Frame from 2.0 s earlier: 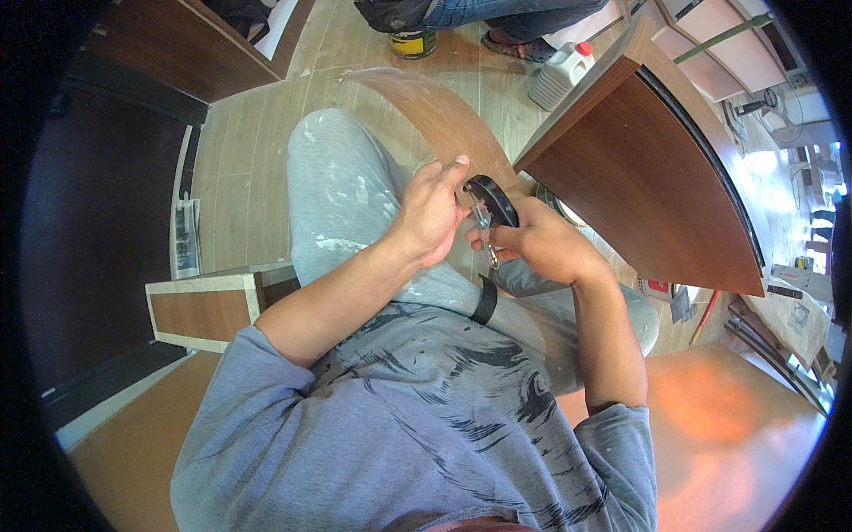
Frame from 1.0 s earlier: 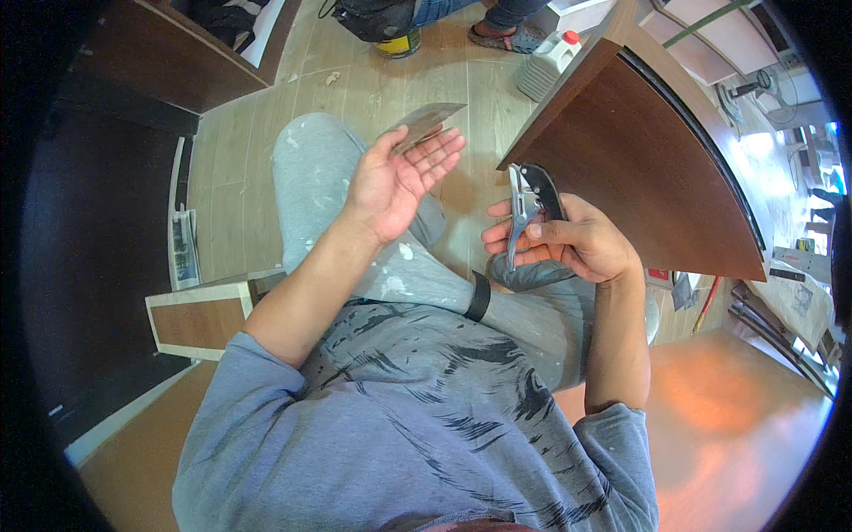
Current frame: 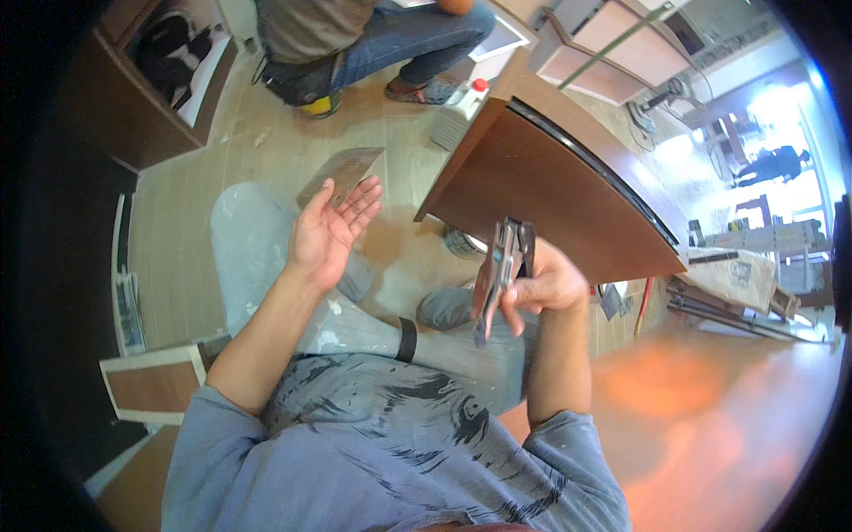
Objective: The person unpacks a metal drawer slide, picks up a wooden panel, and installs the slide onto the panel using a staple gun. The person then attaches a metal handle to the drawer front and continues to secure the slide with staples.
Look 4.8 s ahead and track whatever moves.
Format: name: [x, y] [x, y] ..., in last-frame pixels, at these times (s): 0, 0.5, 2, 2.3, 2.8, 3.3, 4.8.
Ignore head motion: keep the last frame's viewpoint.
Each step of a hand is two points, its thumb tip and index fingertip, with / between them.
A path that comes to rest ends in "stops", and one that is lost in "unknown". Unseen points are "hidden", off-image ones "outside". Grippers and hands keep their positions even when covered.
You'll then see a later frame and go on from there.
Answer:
black and silver punch pliers: [507, 262] [638, 183] [736, 250] [687, 270] [668, 278] [650, 267] [625, 236]
thin wood-grain laminate strip: [341, 173] [320, 212] [404, 229] stops
left hand: [330, 181]/[360, 175] [348, 210]/[352, 214] [577, 162]/[581, 158] [617, 179]/[625, 183] [607, 183]/[610, 181] [656, 193]/[646, 191] [613, 241]/[620, 220]
right hand: [508, 297]/[498, 286] [639, 190]/[659, 170] [736, 275]/[738, 248] [690, 286]/[690, 243] [669, 298]/[658, 265] [651, 287]/[630, 249] [622, 255]/[604, 237]

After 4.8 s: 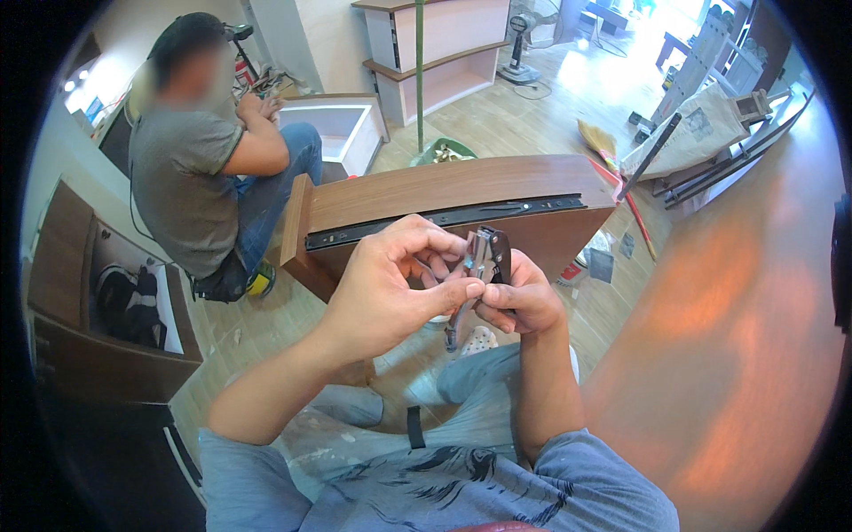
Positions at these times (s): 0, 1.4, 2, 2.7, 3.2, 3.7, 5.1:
black and silver punch pliers: [482, 267] [422, 253] [435, 240] [425, 251] [422, 254] [422, 255] [401, 276]
left hand: [465, 289]/[463, 260] [404, 286]/[399, 276] [418, 268]/[407, 262] [411, 282]/[406, 266] [406, 285]/[403, 270] [405, 289]/[403, 276] [387, 312]/[378, 301]
right hand: [486, 292]/[465, 283] [417, 277]/[413, 266] [434, 259]/[427, 251] [426, 263]/[419, 265] [423, 268]/[416, 269] [422, 269]/[415, 270] [413, 279]/[402, 288]

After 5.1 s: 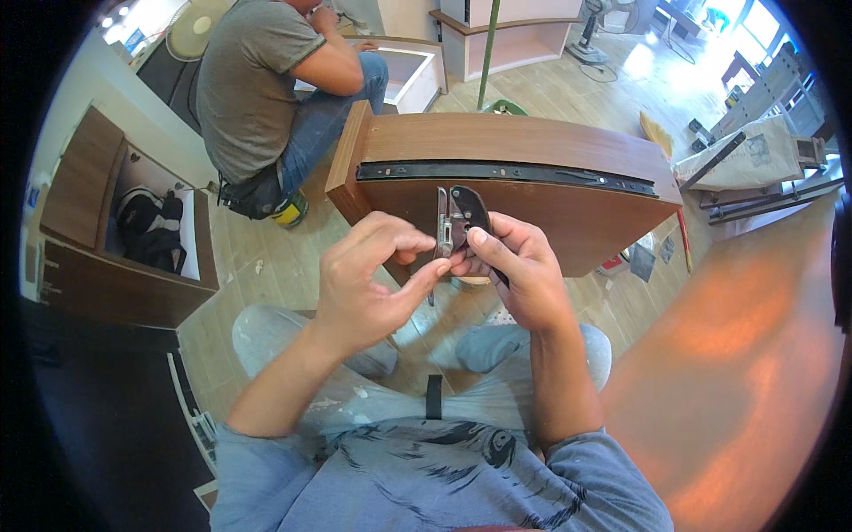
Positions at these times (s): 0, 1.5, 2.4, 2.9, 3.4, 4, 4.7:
black and silver punch pliers: [459, 226] [416, 289] [379, 324] [299, 381] [280, 382] [270, 383] [275, 377]
thin wood-grain laminate strip: [310, 315] [310, 319] [279, 281] [177, 321] [169, 329] [166, 316] [166, 309]
left hand: [436, 263]/[430, 249] [359, 286]/[363, 298] [281, 278]/[269, 290] [146, 324]/[134, 310] [139, 323]/[125, 310] [154, 313]/[135, 297] [179, 311]/[151, 289]
right hand: [472, 231]/[457, 239] [434, 341]/[405, 284] [406, 372]/[367, 325] [324, 415]/[300, 395] [307, 420]/[277, 389] [293, 415]/[265, 385] [292, 405]/[274, 390]

